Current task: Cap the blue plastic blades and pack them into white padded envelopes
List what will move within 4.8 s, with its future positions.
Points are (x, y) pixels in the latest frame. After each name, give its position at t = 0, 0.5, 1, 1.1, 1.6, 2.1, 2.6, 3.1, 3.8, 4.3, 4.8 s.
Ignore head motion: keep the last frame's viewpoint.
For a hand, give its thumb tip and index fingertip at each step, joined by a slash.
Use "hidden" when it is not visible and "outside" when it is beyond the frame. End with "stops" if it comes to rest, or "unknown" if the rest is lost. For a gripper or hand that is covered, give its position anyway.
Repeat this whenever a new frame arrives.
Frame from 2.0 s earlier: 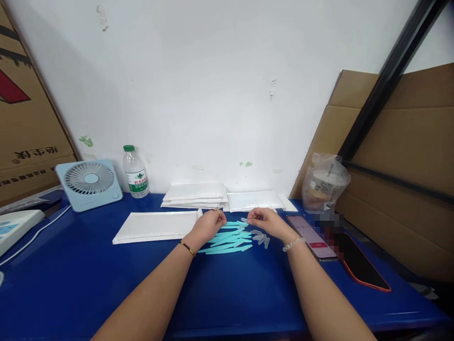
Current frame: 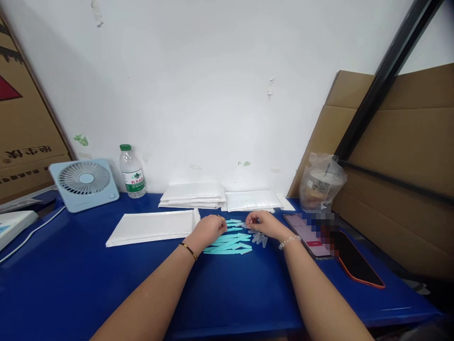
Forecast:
left hand: (224, 228)/(224, 233) (228, 226)/(228, 224) (224, 232)/(224, 235) (223, 230)/(223, 233) (227, 228)/(227, 228) (232, 237)/(229, 240) (226, 219)/(224, 221) (229, 220)/(226, 221) (228, 238)/(228, 241) (228, 220)/(225, 223) (228, 221)/(226, 223)
right hand: (248, 226)/(248, 227) (247, 224)/(246, 224) (252, 228)/(252, 231) (252, 227)/(251, 231) (245, 227)/(243, 229) (260, 237)/(261, 234) (256, 208)/(254, 207) (247, 212)/(247, 216) (253, 211)/(251, 207) (254, 202)/(255, 208) (241, 211)/(245, 216)

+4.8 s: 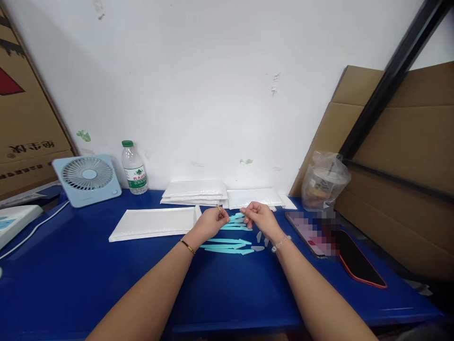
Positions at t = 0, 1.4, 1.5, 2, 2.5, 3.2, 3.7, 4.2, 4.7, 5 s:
blue plastic blade: (227, 251) (227, 251) (227, 251) (227, 251) (227, 251) (239, 248) (238, 244) (238, 242) hidden hidden
clear plastic blade cap: hidden hidden hidden (279, 247) (272, 245) (261, 243) (252, 243) (247, 242) hidden hidden
left hand: (230, 219)/(227, 221) (234, 235)/(230, 233) (233, 241)/(229, 238) (228, 240)/(228, 239) (231, 238)/(231, 238) (230, 248)/(230, 249) (226, 240)/(225, 245) (231, 240)/(230, 239) (226, 238)/(228, 229) (228, 241)/(228, 232)
right hand: (243, 208)/(247, 214) (258, 231)/(254, 230) (264, 235)/(257, 232) (255, 242)/(253, 238) (246, 240)/(247, 239) (266, 248)/(265, 244) (256, 250)/(258, 245) (248, 247)/(249, 242) (240, 241)/(236, 228) (241, 238)/(238, 234)

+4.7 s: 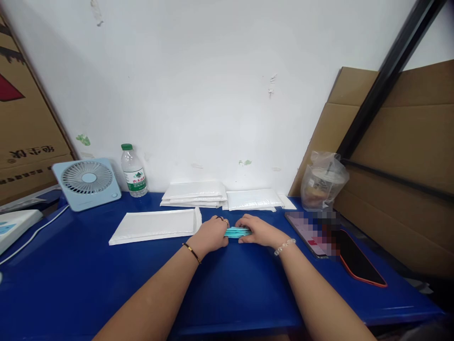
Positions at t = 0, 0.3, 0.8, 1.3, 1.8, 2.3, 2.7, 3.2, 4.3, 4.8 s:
white padded envelope: (155, 225) (155, 225) (155, 225) (155, 225) (156, 226) (209, 221) (223, 210) (210, 217) (254, 183) (257, 195)
bunch of blue plastic blades: (235, 232) (234, 233) (237, 226) (240, 234) (248, 214) (264, 209) (267, 191) hidden hidden hidden
left hand: (227, 239)/(228, 231) (228, 242)/(228, 234) (251, 231)/(247, 231) (253, 263)/(248, 253) (169, 244)/(179, 208) (217, 230)/(221, 212) (231, 219)/(227, 199) (221, 209)/(217, 187) (190, 202)/(191, 202) (191, 203)/(192, 205)
right hand: (241, 243)/(236, 229) (241, 240)/(238, 235) (241, 207)/(229, 202) (240, 230)/(237, 236) (242, 206)/(239, 208) (268, 192)/(260, 203) (258, 182)/(249, 190) (220, 193)/(212, 165) (275, 179)/(277, 183) (217, 195)/(211, 187)

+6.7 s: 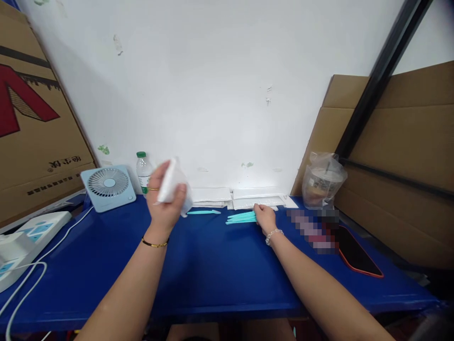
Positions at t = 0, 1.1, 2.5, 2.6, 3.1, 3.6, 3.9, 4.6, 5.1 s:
white padded envelope: (172, 183) (199, 235) stops
bunch of blue plastic blades: (242, 218) (246, 232) stops
left hand: (186, 185)/(169, 167) (210, 213)/(206, 210) (235, 220)/(234, 225) (235, 220)/(234, 225) (232, 225)/(233, 221) (234, 227)/(230, 230) (232, 228)/(228, 219) (231, 228)/(229, 228) (232, 228)/(229, 231)
right hand: (255, 205)/(256, 215) (242, 222)/(245, 221) (244, 228)/(245, 228) (242, 227)/(243, 226) (250, 224)/(250, 222) (253, 227)/(254, 226) (249, 231)/(250, 228) (252, 227)/(253, 225) (254, 224)/(256, 223)

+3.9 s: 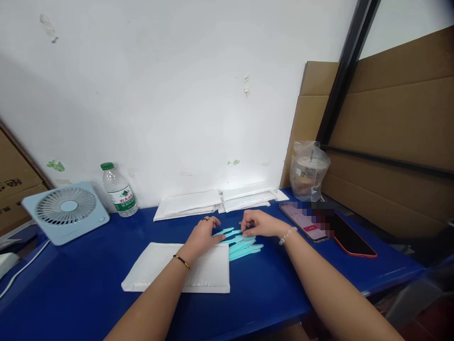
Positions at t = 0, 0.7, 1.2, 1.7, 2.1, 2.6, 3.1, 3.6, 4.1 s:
left hand: (226, 236)/(220, 225) (225, 237)/(223, 236) (226, 236)/(223, 239) (231, 240)/(227, 241) (225, 243)/(222, 238) (230, 242)/(226, 246) (229, 246)/(224, 243) (226, 240)/(221, 241) (235, 243)/(230, 244)
right hand: (244, 236)/(244, 232) (247, 231)/(248, 228) (249, 227)/(250, 225) (252, 241)/(251, 238) (252, 230)/(253, 227) (246, 238)/(247, 236) (255, 252)/(254, 245) (253, 234)/(253, 231) (253, 251)/(252, 247)

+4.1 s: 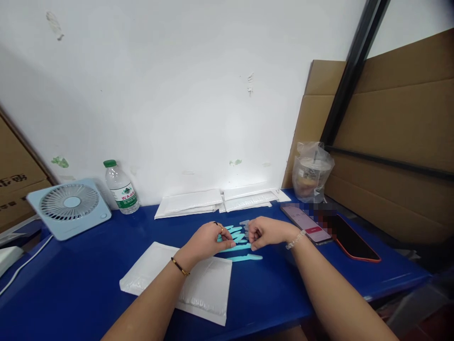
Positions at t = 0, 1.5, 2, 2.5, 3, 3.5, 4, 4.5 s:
clear plastic blade cap: hidden hidden (241, 222) (239, 211) (237, 217) (234, 219) (242, 220) hidden
left hand: (235, 243)/(231, 244) (219, 225)/(220, 230) (216, 220)/(217, 227) (215, 219)/(217, 225) (216, 220)/(218, 226) (217, 221)/(219, 226) (216, 234)/(215, 233) (216, 227)/(214, 230)
right hand: (253, 252)/(253, 248) (252, 218)/(249, 219) (243, 222)/(245, 223) (245, 212)/(242, 208) (241, 213)/(241, 215) (238, 214)/(238, 217) (244, 217)/(247, 219) (245, 218)/(245, 219)

